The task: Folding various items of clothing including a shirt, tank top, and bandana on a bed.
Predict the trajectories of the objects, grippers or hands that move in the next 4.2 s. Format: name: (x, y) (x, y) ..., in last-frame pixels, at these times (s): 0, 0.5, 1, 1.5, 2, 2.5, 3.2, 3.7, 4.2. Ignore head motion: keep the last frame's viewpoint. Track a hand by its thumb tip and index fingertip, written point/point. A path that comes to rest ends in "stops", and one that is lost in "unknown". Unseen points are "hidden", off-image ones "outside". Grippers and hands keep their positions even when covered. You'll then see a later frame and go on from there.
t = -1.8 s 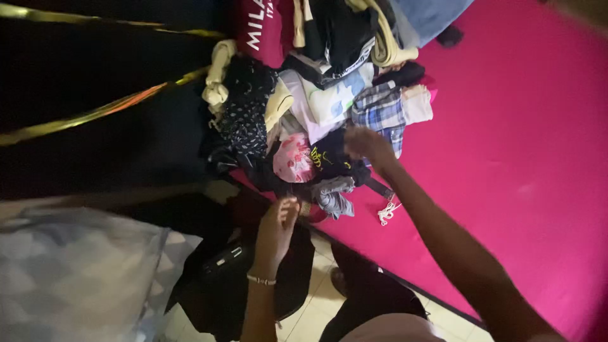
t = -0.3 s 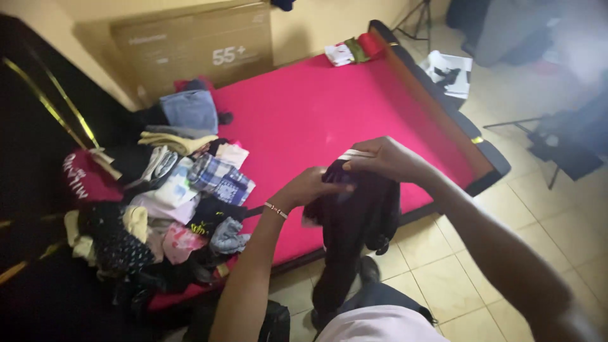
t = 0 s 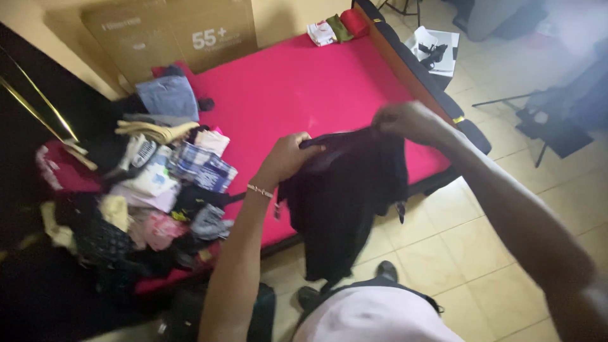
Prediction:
black sports jersey with white collar and blue piping: (340, 195) (372, 126) (400, 148) (380, 148) (336, 154) (307, 127) (319, 108) (335, 86) (313, 104)
left hand: (323, 149)/(310, 148) (366, 85)/(365, 95) (375, 139)/(369, 131) (373, 102)/(367, 112) (302, 91)/(323, 89) (237, 102)/(233, 95) (225, 113)/(222, 108) (245, 117)/(240, 122) (262, 104)/(257, 106)
right hand: (377, 130)/(376, 122) (370, 168)/(383, 168) (372, 160)/(371, 153) (411, 97)/(411, 77) (358, 161)/(354, 150) (401, 100)/(396, 93) (418, 72)/(420, 62) (424, 73)/(422, 69) (355, 80)/(356, 80)

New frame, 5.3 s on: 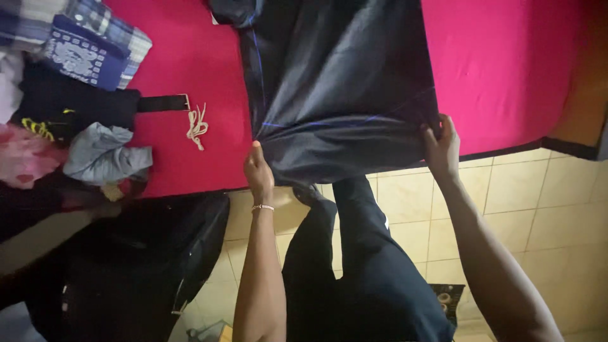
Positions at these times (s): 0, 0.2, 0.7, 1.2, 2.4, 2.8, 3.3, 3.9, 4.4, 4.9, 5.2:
black sports jersey with white collar and blue piping: (337, 71) (336, 79) (340, 44) (306, 22) (317, 24) (324, 45) (324, 45) (312, 47) (316, 46) (313, 59) (317, 60)
left hand: (253, 142)/(263, 149) (262, 167)/(254, 167) (267, 144)/(262, 142) (223, 89)/(232, 83) (176, 31)/(181, 34) (178, 37)/(177, 37) outside/(253, 6) outside outside (273, 128)/(259, 130) (290, 152)/(258, 132)
right hand: (425, 125)/(429, 118) (412, 153)/(426, 140) (408, 134)/(411, 124) (306, 57)/(307, 49) outside (264, 42)/(261, 38) outside outside outside (413, 75)/(413, 79) (385, 143)/(392, 123)

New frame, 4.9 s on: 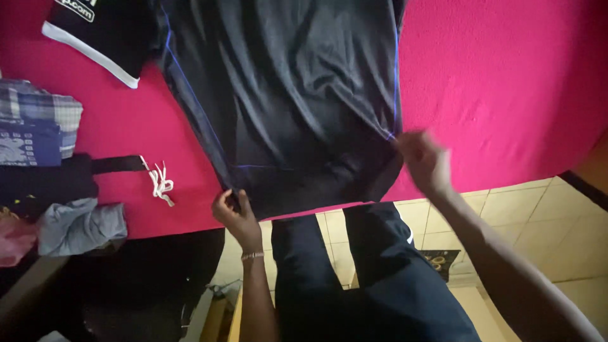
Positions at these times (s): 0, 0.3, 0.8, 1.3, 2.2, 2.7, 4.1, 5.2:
black sports jersey with white collar and blue piping: (290, 76) (292, 85) (305, 118) (305, 130) (302, 100) (302, 100) (300, 104) (277, 64)
left hand: (244, 192)/(230, 193) (266, 214)/(229, 196) (243, 227)/(227, 208) (237, 226)/(233, 225) (216, 221)/(209, 217) (139, 153)/(161, 131) (125, 70)/(105, 50) outside
right hand: (402, 141)/(403, 142) (369, 207)/(378, 183) (380, 218)/(379, 205) (391, 209)/(398, 205) (410, 214)/(416, 207) (282, 178)/(284, 171) (195, 20)/(200, 22) outside

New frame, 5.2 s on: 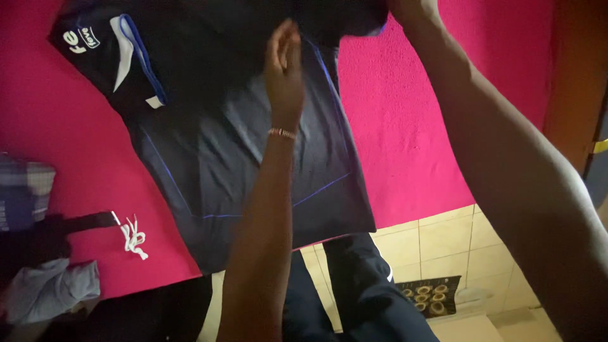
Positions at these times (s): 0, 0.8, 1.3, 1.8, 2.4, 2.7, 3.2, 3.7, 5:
black sports jersey with white collar and blue piping: (242, 109) (240, 108) (230, 122) (262, 132) (257, 148) (257, 148) (262, 148) (258, 138) (296, 184)
left hand: (299, 46)/(292, 26) (244, 7)/outside (267, 22)/(267, 22) (251, 33)/(256, 38) (140, 167)/(150, 159) (100, 190)/(108, 181) (113, 138)/(127, 128) (81, 49)/(83, 48) (186, 216)/(190, 206)
right hand: outside outside/(323, 1) (297, 56)/(298, 45) (289, 93)/(282, 82) (243, 177)/(240, 175) (188, 217)/(192, 210) (157, 225)/(191, 224) (176, 229)/(189, 224) (238, 249)/(248, 247)

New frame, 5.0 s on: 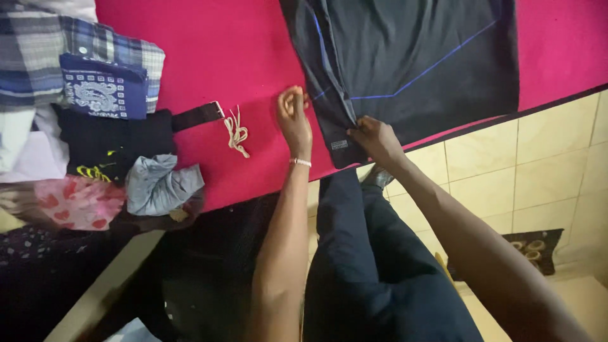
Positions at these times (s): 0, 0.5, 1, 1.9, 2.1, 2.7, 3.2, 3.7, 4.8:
black sports jersey with white collar and blue piping: (409, 62) (408, 40) (411, 28) outside outside (372, 8) (360, 47) (360, 51) (360, 14)
right hand: (350, 131)/(358, 132) (356, 132)/(365, 137) (374, 159)/(361, 150) (500, 17)/(506, 13) (494, 24)/(496, 13) (469, 80)/(466, 62) (443, 143)/(435, 121) (471, 118)/(463, 110) (434, 19)/(430, 28)

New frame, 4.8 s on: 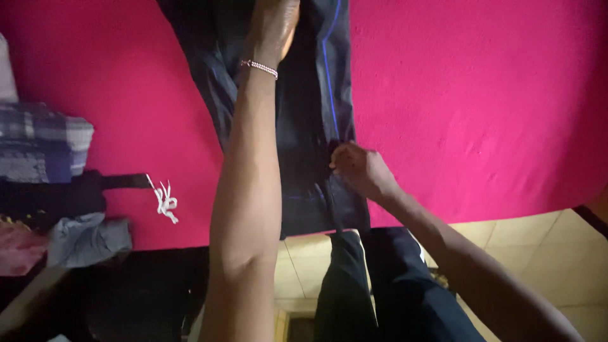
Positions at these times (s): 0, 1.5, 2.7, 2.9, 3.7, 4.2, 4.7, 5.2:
black sports jersey with white collar and blue piping: (295, 105) (291, 216) (276, 136) (265, 124) (276, 114) (280, 152) (299, 219) (300, 205)
left hand: outside (260, 248)/(253, 236) (211, 111)/(218, 101) (179, 91)/(193, 82) (265, 196)/(253, 162) (234, 220)/(240, 204) (243, 216)/(237, 206) (242, 195)/(236, 182)
right hand: (337, 159)/(337, 160) (346, 239)/(335, 227) (326, 108)/(326, 99) (333, 78)/(330, 75) (334, 197)/(316, 171) (349, 215)/(329, 198) (365, 215)/(362, 207) (381, 212)/(378, 208)

